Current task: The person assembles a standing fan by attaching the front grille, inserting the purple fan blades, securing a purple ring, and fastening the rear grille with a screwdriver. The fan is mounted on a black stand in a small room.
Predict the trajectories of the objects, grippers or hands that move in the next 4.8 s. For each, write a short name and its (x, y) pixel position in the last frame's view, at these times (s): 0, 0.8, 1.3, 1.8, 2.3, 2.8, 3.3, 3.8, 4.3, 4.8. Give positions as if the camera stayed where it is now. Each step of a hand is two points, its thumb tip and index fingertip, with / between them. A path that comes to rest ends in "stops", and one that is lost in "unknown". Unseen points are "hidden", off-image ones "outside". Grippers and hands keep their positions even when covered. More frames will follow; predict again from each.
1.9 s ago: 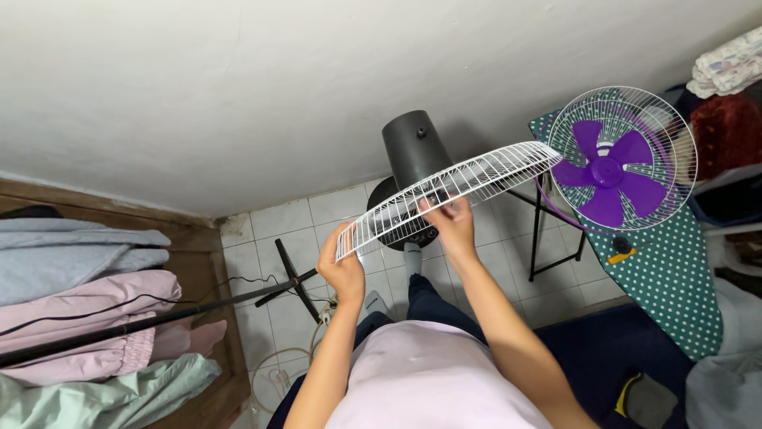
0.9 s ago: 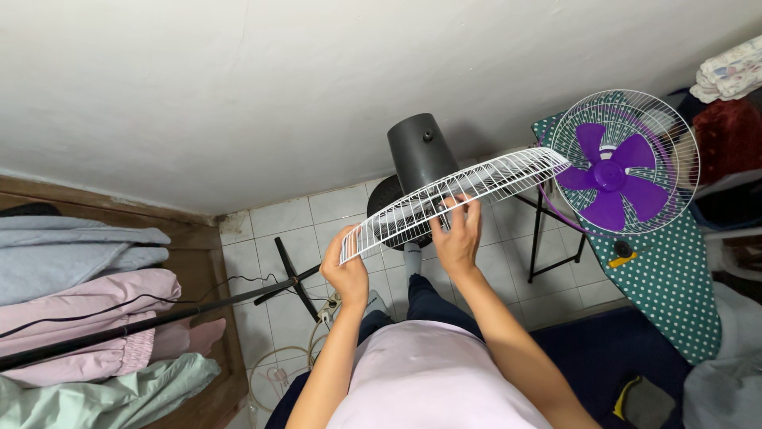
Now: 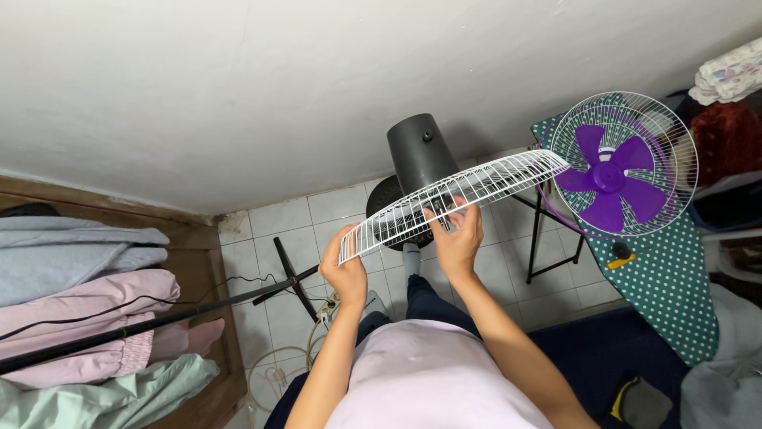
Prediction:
right hand: (426, 211)/(453, 198) (430, 210)/(448, 203) (442, 205)/(446, 203) (433, 210)/(450, 200) (453, 201)/(438, 206) (439, 205)/(434, 207) (440, 202)/(440, 200) (440, 201)/(434, 203) (431, 209)/(449, 200) (432, 209)/(447, 206)

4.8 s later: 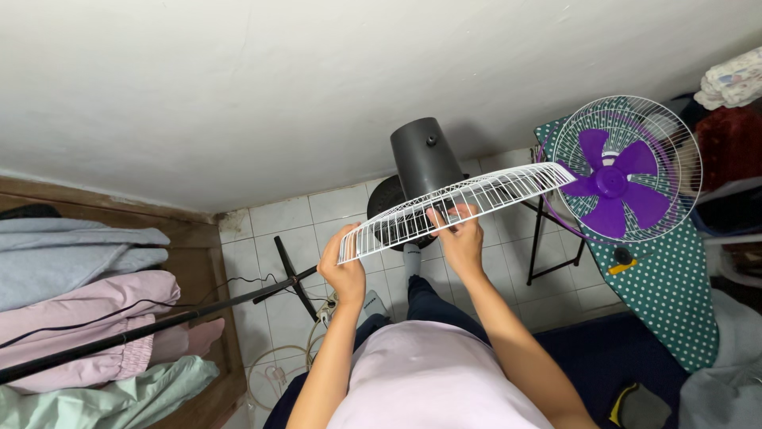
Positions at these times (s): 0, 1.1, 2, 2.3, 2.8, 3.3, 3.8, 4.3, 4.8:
right hand: (435, 213)/(451, 209) (452, 200)/(427, 215) (430, 217)/(461, 207) (457, 200)/(434, 213) (427, 212)/(453, 201) (430, 220)/(453, 206) (443, 205)/(446, 204) (456, 200)/(428, 213) (458, 200)/(440, 213)

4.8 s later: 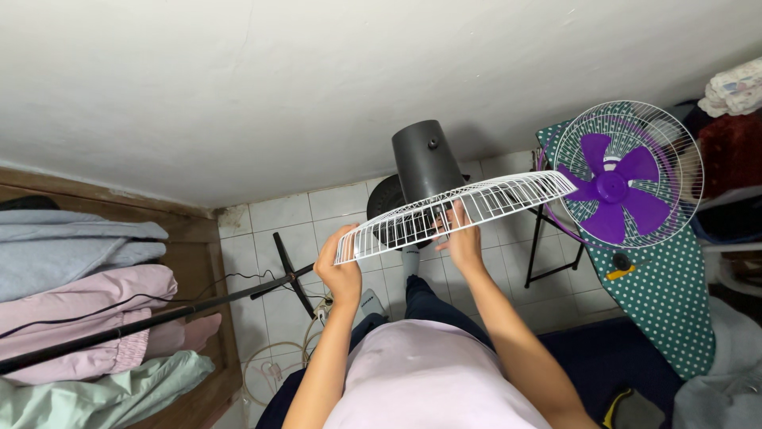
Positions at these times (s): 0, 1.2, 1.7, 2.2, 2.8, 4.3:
purple fan blade: (611, 187) (611, 187) (611, 187) (611, 187) (611, 187) (654, 172)
left hand: (349, 234)/(351, 227) (350, 231)/(352, 224) (353, 232)/(341, 220) (454, 289)/(443, 298) (652, 239)/(639, 236) (731, 187)/(698, 159)
right hand: (458, 203)/(439, 215) (454, 205)/(433, 217) (459, 211)/(450, 212) (511, 244)/(500, 257) (643, 230)/(642, 230) (723, 218)/(722, 211)

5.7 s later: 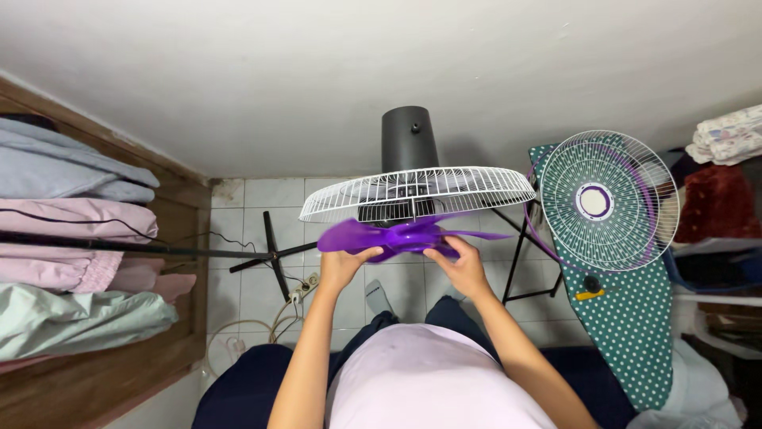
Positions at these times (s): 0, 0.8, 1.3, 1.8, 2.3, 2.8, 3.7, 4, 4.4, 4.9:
purple fan blade: (405, 237) (425, 246) (425, 246) (424, 244) (421, 246) (424, 245) (419, 231) (415, 223) (412, 208) (418, 209)
left hand: (382, 252)/(371, 235) (384, 246)/(382, 237) (381, 243)/(381, 232) (380, 239)/(382, 231) (392, 244)/(396, 230) (398, 248)/(409, 228) (404, 237)/(403, 219) (399, 237)/(404, 215) (382, 215)/(347, 184) (348, 207)/(372, 165)
right hand: (427, 253)/(431, 237) (432, 242)/(432, 219) (435, 238)/(433, 219) (435, 247)/(433, 229) (417, 248)/(415, 232) (423, 239)/(421, 226) (421, 241)/(419, 232) (420, 233)/(417, 226) (412, 212)/(413, 205) (435, 210)/(414, 209)

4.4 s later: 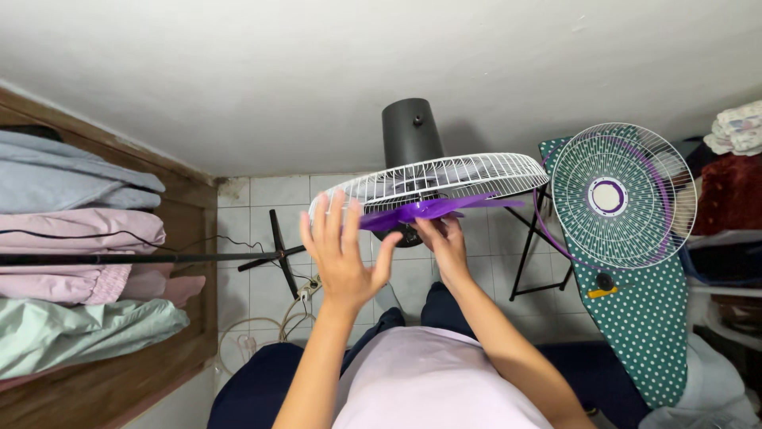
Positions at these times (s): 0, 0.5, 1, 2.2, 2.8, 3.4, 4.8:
purple fan blade: (421, 212) (427, 213) (425, 213) (440, 213) (440, 213) (440, 213) (425, 214)
black blade cap nut: (604, 281) (604, 281) (604, 281) (635, 272) (621, 256) (613, 261) (426, 230)
left hand: (394, 227)/(358, 198) (358, 218)/(383, 177) (381, 202)/(378, 166) (628, 279)/(620, 271) (629, 272)/(625, 265) (589, 268)/(584, 265) (395, 228)/(397, 208)
right hand: (422, 218)/(422, 210) (446, 215)/(423, 214) (443, 218)/(420, 217) (622, 276)/(626, 269) (622, 261)/(622, 258) (614, 278)/(625, 256) (417, 233)/(431, 230)

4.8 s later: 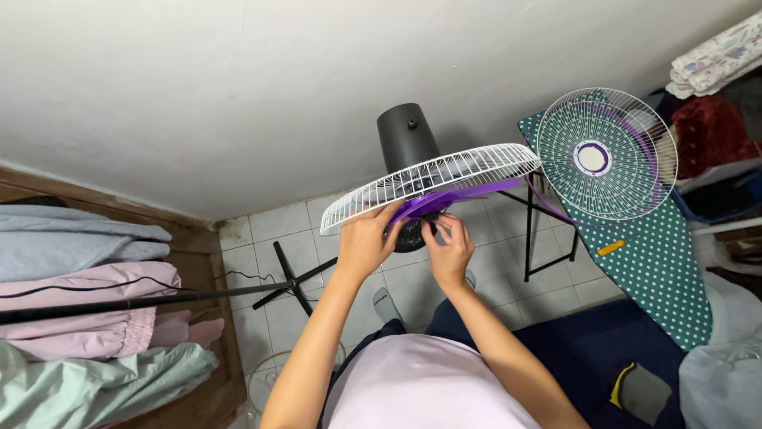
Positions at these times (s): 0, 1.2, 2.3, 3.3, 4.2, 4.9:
right hand: (425, 223)/(437, 216) (445, 215)/(438, 215) (446, 214)/(432, 218) (446, 218)/(439, 217) (437, 217)/(428, 218) (445, 214)/(438, 217)

